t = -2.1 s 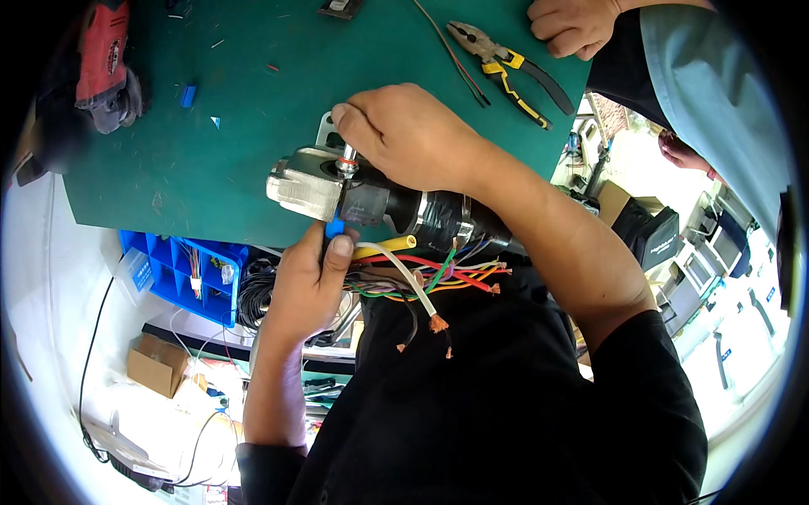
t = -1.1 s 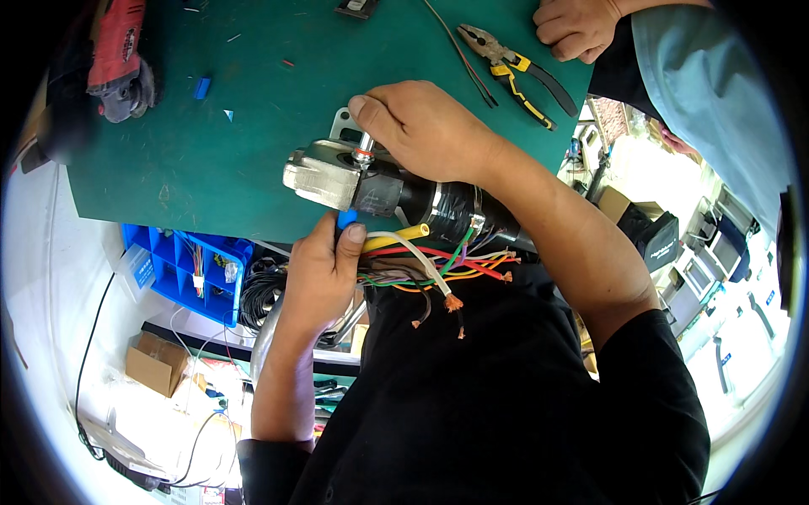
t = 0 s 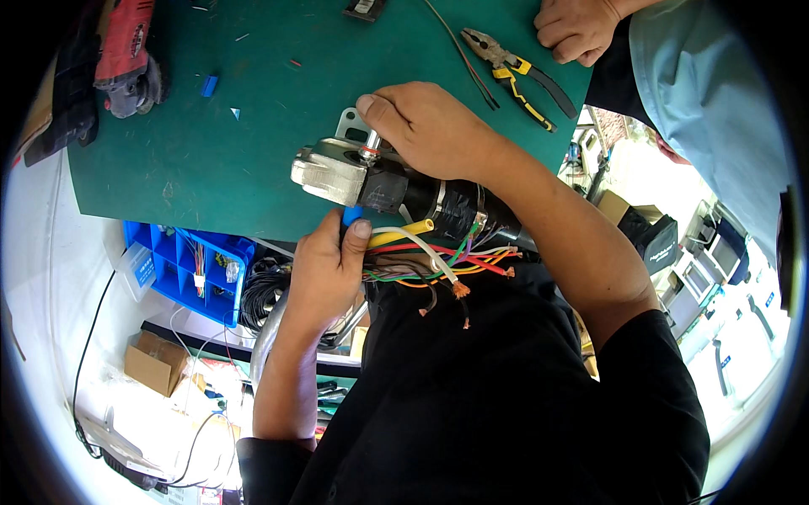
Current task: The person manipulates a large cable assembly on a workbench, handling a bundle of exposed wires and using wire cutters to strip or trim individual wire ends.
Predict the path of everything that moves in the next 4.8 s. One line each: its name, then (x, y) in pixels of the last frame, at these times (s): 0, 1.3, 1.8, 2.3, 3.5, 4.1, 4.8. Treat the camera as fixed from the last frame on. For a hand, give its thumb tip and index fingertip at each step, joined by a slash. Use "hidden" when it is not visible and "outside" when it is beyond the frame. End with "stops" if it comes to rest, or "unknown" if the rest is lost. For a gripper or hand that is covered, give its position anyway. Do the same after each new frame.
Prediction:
thick black cable with exposed colored wires: (383, 261) (385, 237) (380, 230) (379, 230) (391, 245) (370, 343) (365, 405)
left hand: (367, 220)/(354, 229) (365, 203)/(352, 214) (359, 200)/(347, 215) (357, 201)/(345, 215) (376, 216)/(359, 228) (344, 318)/(329, 310) (339, 373)/(329, 350)
right hand: (360, 102)/(385, 133) (536, 215)/(534, 196) (507, 243)/(522, 200) unknown

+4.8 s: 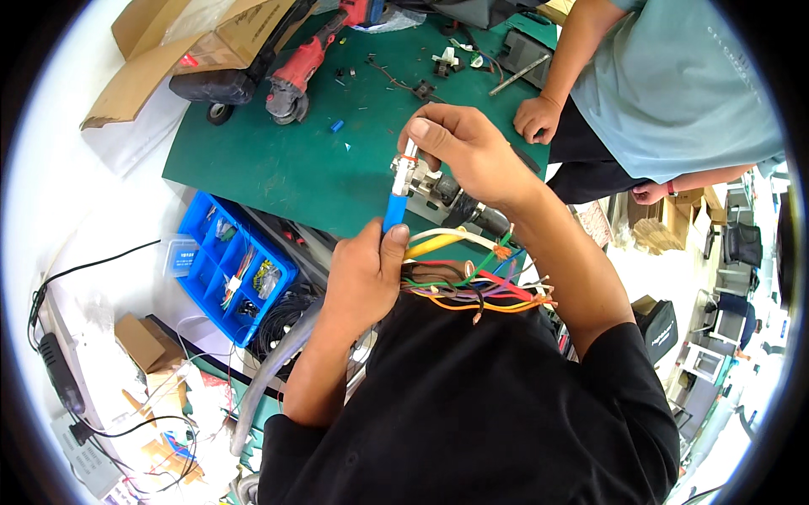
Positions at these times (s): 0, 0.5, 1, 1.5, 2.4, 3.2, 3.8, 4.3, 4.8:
thick black cable with exposed colored wires: (412, 271) (409, 271) (408, 270) (412, 272) (308, 186) (339, 180) (358, 173) (348, 177) (337, 189)
left hand: (404, 227)/(388, 248) (402, 220)/(397, 243) (404, 206)/(425, 243) (403, 205)/(425, 256) (290, 129)/(308, 152) (324, 136)/(328, 155) (370, 185)/(366, 158) (359, 180)/(355, 166) (333, 171)/(330, 166)
right hand: (406, 126)/(406, 154) (399, 136)/(407, 152) (407, 147)/(416, 157) (402, 162)/(416, 165) (515, 206)/(499, 213) (475, 239)/(474, 237) (468, 245)/(467, 240) (468, 256)/(468, 251) (459, 250)/(457, 244)

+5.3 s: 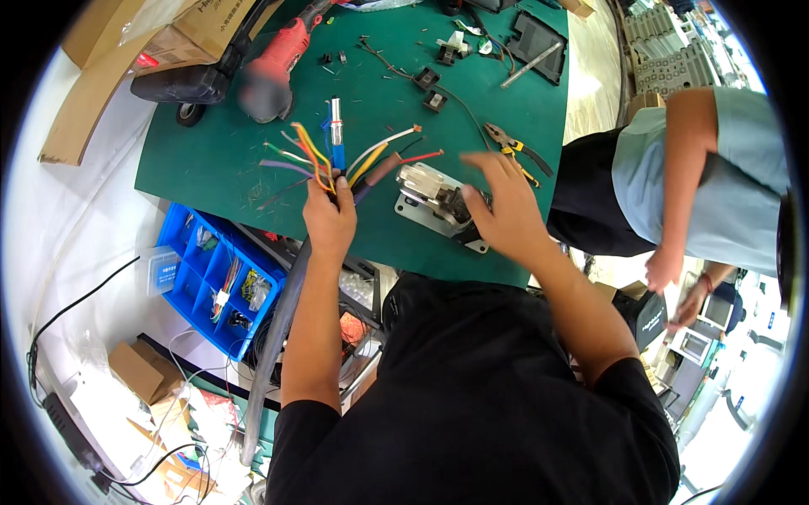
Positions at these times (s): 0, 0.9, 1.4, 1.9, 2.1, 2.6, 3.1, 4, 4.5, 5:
thick black cable with exposed colored wires: (335, 197) (340, 196) (340, 201) (340, 206) (332, 211) (329, 231) (346, 243) (345, 266) (337, 272) (360, 294)
left hand: (344, 180)/(333, 176) (349, 186)/(348, 177) (356, 186)/(348, 186) (314, 181)/(330, 178) (298, 185)/(323, 184) (294, 194)/(310, 193) (389, 236)/(348, 198) (380, 244)/(358, 206) (389, 266)/(356, 224) (392, 281)/(365, 251)
right hand: (470, 190)/(469, 157) (405, 147)/(412, 148) (373, 261)/(380, 249) (392, 172)/(397, 142) (376, 175)/(382, 154) (378, 208)/(373, 197) (376, 233)/(388, 198) (360, 234)/(380, 218) (370, 239)/(379, 223) (409, 258)/(406, 234)

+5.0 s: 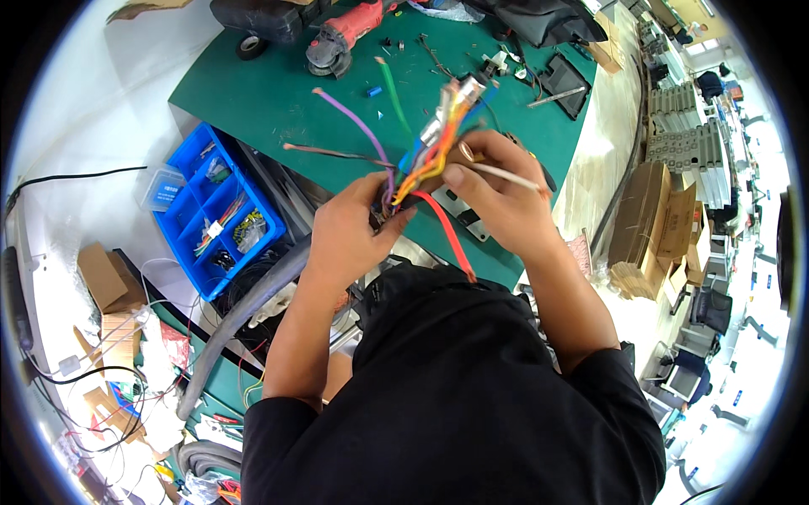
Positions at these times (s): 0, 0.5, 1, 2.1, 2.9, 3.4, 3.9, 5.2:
thick black cable with exposed colored wires: (383, 212) (444, 280) (463, 361) (444, 425) (418, 397) (431, 415) (421, 421) (433, 441)
left hand: (410, 217)/(391, 186) (442, 291)/(454, 257) (457, 356)/(466, 342) (425, 405)/(444, 393) (410, 396)/(421, 384) (410, 400)/(418, 388) (412, 405)/(420, 399) (412, 404)/(421, 402)
right hand: (447, 170)/(447, 155) (592, 250)/(583, 209) (530, 375)/(524, 356) (474, 452)/(467, 445) (514, 430)/(499, 420) (493, 429)/(481, 420) (470, 450)/(462, 435) (487, 477)/(494, 461)

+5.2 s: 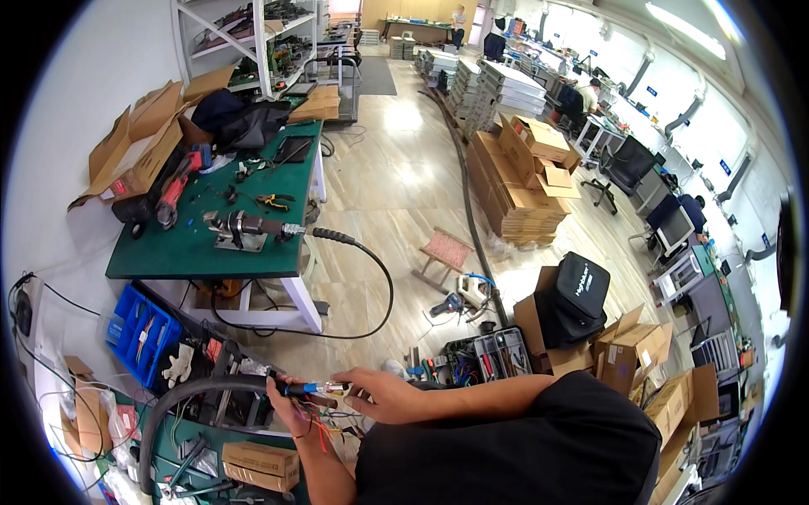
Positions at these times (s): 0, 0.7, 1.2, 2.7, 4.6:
thick black cable with exposed colored wires: (273, 386) (270, 388) (231, 386) (137, 495) outside
left hand: (265, 378)/(278, 378) (261, 377)/(274, 378) (221, 390)/(229, 379) outside unknown
right hand: (349, 403)/(334, 376) (350, 406)/(335, 384) (348, 404)/(339, 390) (175, 487)/(133, 457) outside

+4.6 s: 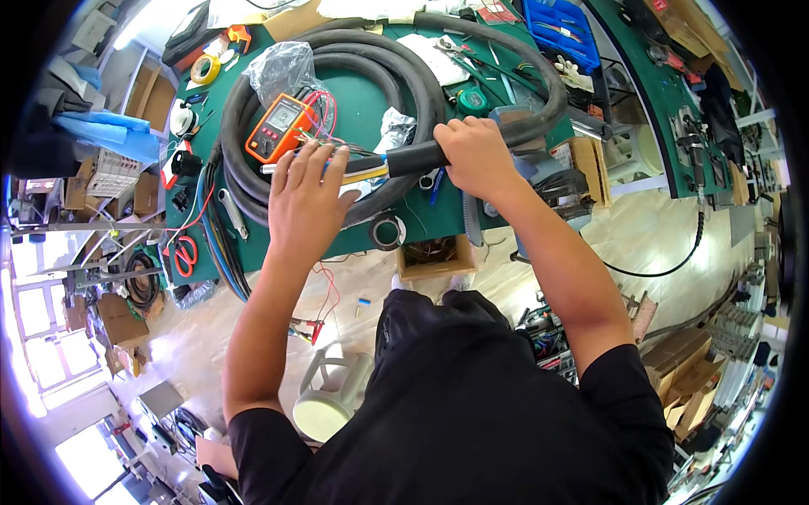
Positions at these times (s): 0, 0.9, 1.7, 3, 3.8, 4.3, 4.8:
thick black cable with exposed colored wires: (423, 157) (311, 149) (327, 194) (329, 184) (331, 184) (342, 185) (344, 180)
left hand: (349, 190)/(344, 152) (275, 174)/(258, 157) (301, 227)/(289, 213) (280, 221)/(271, 196) (269, 213)/(267, 202) (273, 216)/(275, 203) (278, 214)/(276, 206)
right hand: (452, 157)/(446, 146) (347, 139)/(349, 135) (356, 172)/(355, 170) (373, 171)/(360, 158) (372, 172)/(360, 160) (353, 174)/(356, 171) (357, 174)/(357, 170)

